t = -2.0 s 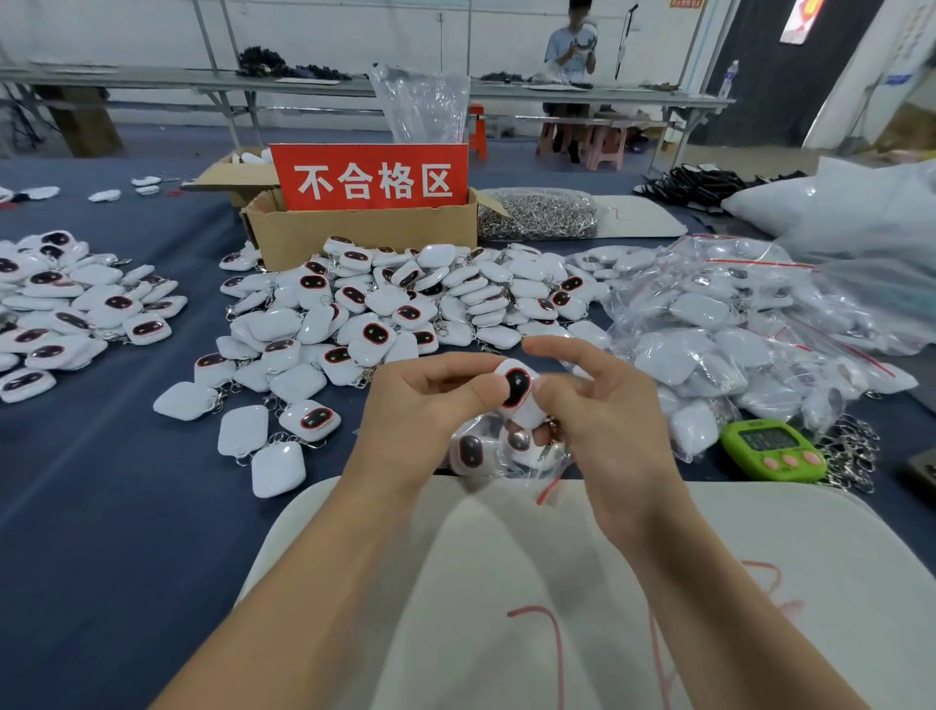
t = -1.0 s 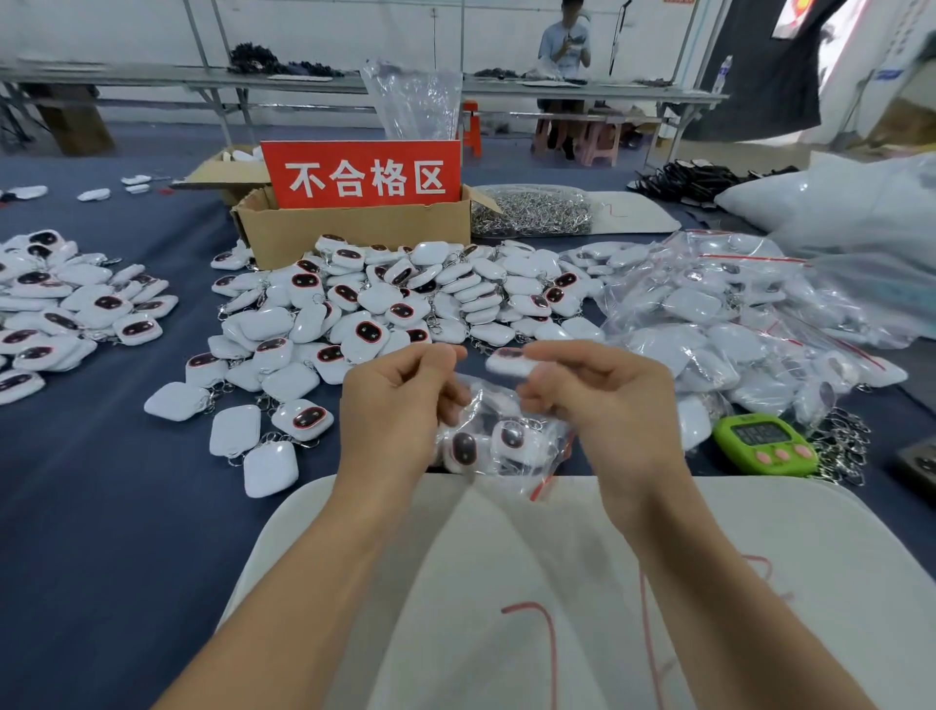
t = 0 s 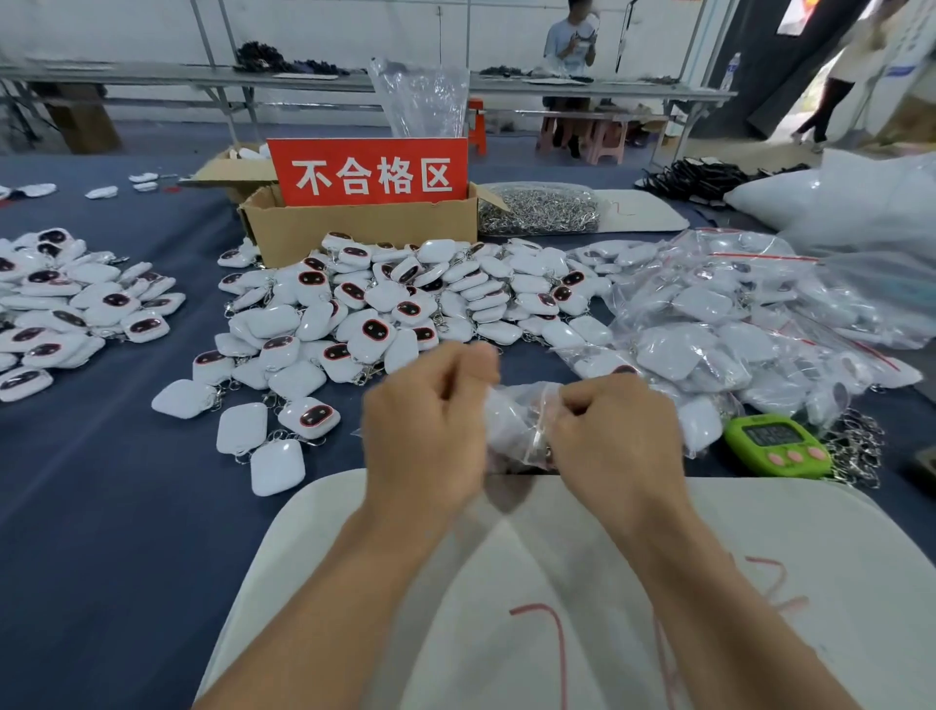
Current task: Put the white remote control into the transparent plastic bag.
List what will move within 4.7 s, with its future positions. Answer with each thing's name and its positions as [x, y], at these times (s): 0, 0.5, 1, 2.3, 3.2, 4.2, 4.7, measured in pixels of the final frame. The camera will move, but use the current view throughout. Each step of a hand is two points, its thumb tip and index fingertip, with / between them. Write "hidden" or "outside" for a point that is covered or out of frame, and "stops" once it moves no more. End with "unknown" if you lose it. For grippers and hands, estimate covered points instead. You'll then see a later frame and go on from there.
white remote control keychain: [509, 425] [512, 450] [515, 479] stops
white remote control keychain: [370, 338] [370, 338] [370, 338] hidden [368, 347] [513, 387] [568, 368]
transparent zip bag of remotes: [505, 425] [456, 422] [511, 453] stops
left hand: [474, 345]/[483, 380] [337, 357]/[349, 396] [380, 380]/[412, 360] [370, 371]/[353, 336] [389, 363]/[378, 311] [532, 395]/[515, 325] [385, 327]/[408, 347]
right hand: [553, 398]/[543, 434] [519, 405]/[526, 425] [505, 436]/[493, 435] [548, 406]/[524, 418] [565, 381]/[545, 378] [519, 392]/[520, 384] [573, 374]/[552, 359]

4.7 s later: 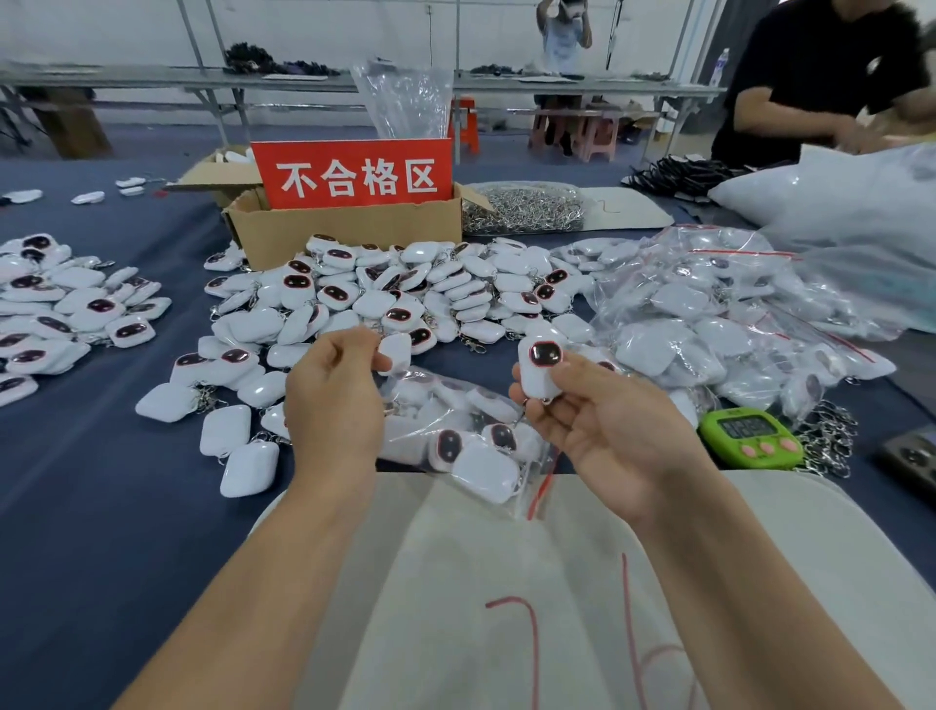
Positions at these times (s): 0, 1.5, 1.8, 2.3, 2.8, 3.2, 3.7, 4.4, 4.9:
white remote control keychain: [543, 365] [547, 369] [520, 376] [476, 352] [486, 357] [505, 371] [507, 372] [547, 357] [551, 367]
left hand: [364, 328]/[387, 347] [398, 351]/[415, 364] [480, 368]/[483, 336] [464, 367]/[455, 347] [464, 362]/[475, 351] [485, 386]/[487, 342] [454, 376]/[467, 340] [378, 365]/[392, 333] [344, 376]/[373, 322]
right hand: [549, 370]/[529, 357] [531, 389]/[526, 363] [507, 392]/[506, 363] [536, 357]/[523, 350] [517, 368]/[502, 376] [520, 369]/[497, 354] [503, 395]/[501, 355] [555, 360]/[545, 356] [543, 392]/[538, 362]

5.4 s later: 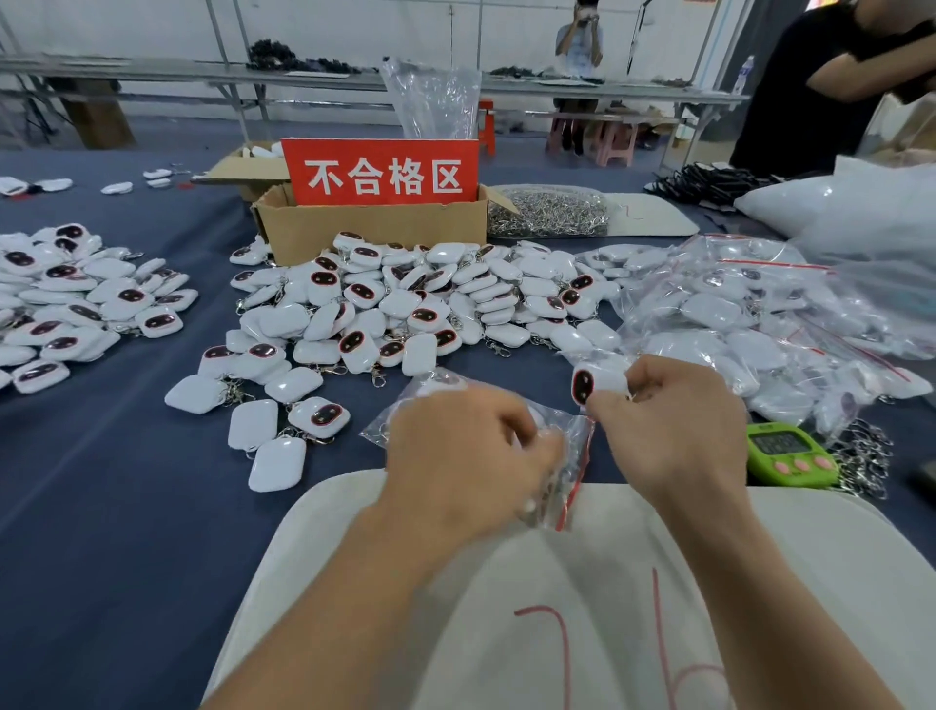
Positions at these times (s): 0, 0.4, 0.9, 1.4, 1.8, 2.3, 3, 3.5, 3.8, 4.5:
white remote control keychain: [600, 386] [556, 407] hidden hidden hidden hidden hidden hidden hidden hidden
transparent zip bag of remotes: [548, 447] [414, 405] [514, 426] [455, 423] [503, 394] [506, 406] [498, 430] [507, 446] [510, 446] [504, 456]
left hand: [554, 422]/[528, 431] [530, 374]/[521, 408] [505, 330]/[498, 360] [475, 252]/[483, 278] [470, 299]/[488, 280] [449, 323]/[446, 326] [445, 348]/[447, 364] [504, 369]/[482, 357] [500, 375]/[488, 369] [528, 389]/[508, 379]
right hand: [592, 383]/[619, 404] [549, 427]/[555, 438] [552, 433]/[496, 391] [510, 372]/[496, 357] [575, 333]/[574, 336] [559, 338]/[555, 347] [563, 362]/[572, 389] [539, 363]/[542, 375] [542, 364]/[551, 382] [509, 381]/[510, 383]

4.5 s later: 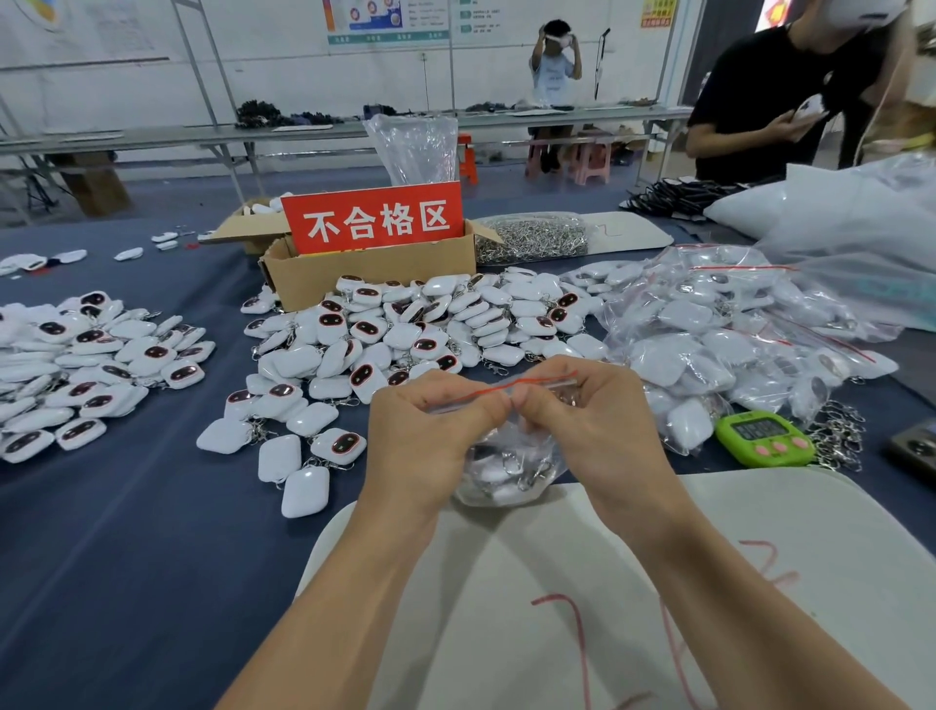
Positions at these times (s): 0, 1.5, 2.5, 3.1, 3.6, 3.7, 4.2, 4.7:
right hand: [508, 394]/[509, 395] [523, 403]/[525, 401] [531, 407]/[523, 404] [525, 405]/[513, 391] [530, 403]/[528, 405] [526, 403]/[521, 401] stops

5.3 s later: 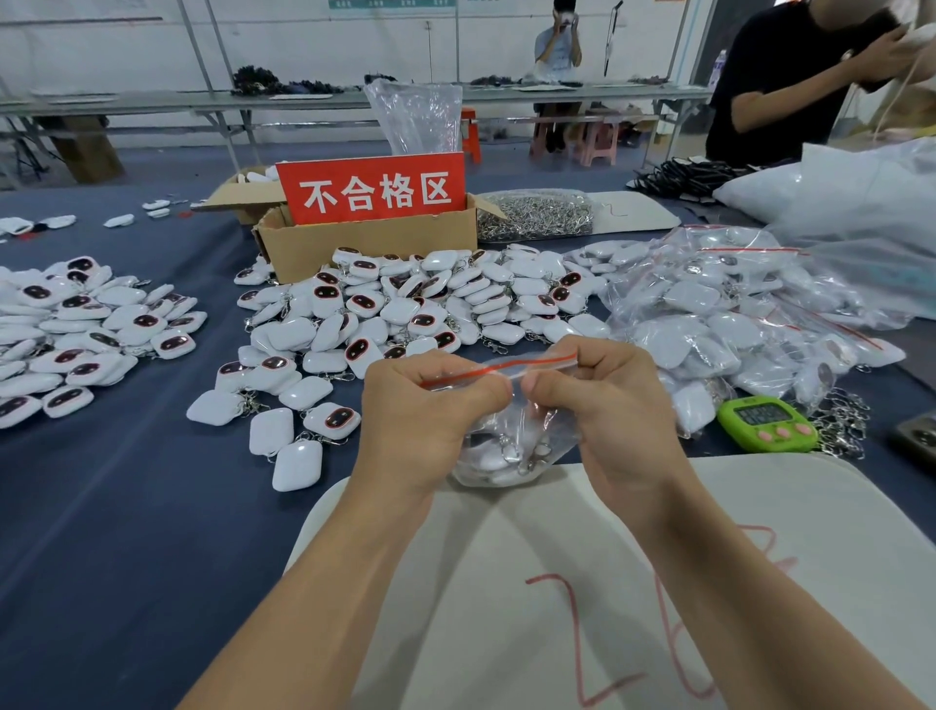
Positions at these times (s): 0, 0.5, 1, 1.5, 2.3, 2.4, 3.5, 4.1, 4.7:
transparent zip bag of remotes: [510, 427] [510, 430] [507, 416] stops
left hand: [510, 385]/[504, 382] [518, 385]/[510, 372] [501, 376]/[493, 362] [486, 368]/[478, 348] [483, 366]/[481, 361] [475, 359]/[473, 358] [478, 366]/[478, 361] [481, 370]/[484, 364] [494, 376]/[496, 364]
right hand: [521, 389]/[529, 389] [513, 381]/[525, 384] [537, 366]/[548, 370] [547, 363]/[549, 369] [551, 361]/[556, 368] [554, 359]/[559, 367] [552, 361]/[557, 366] [544, 365]/[551, 372] [541, 368]/[543, 372]

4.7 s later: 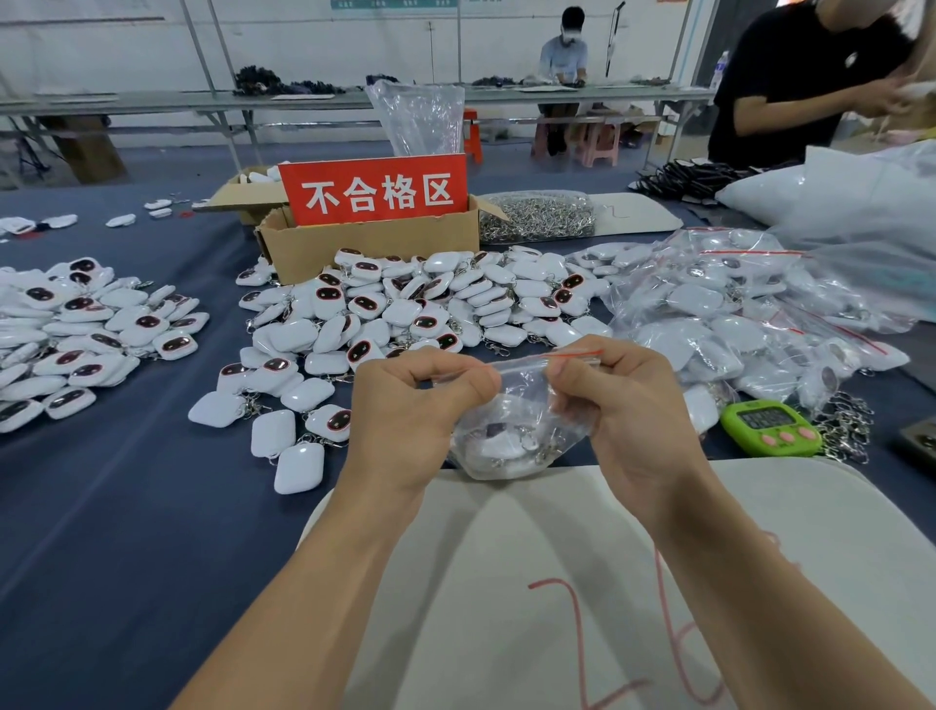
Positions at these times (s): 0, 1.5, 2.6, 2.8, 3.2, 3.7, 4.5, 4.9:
transparent zip bag of remotes: [512, 419] [518, 428] [724, 306] [722, 324] [790, 336] stops
empty transparent zip bag: hidden hidden hidden [635, 405] hidden hidden [648, 314] [532, 375]
left hand: [497, 379]/[499, 367] [515, 381]/[510, 366] [483, 376]/[497, 367] [510, 409]/[516, 400] [517, 434]/[517, 401] [506, 434]/[517, 406] [502, 432]/[520, 408] [483, 360]/[508, 375]
right hand: [544, 372]/[547, 376] [513, 385]/[511, 389] [648, 269]/[656, 298] [763, 225]/[771, 250] [613, 424]/[584, 400] [617, 396]/[603, 392] [634, 265]/[652, 265] [541, 316]/[533, 311]

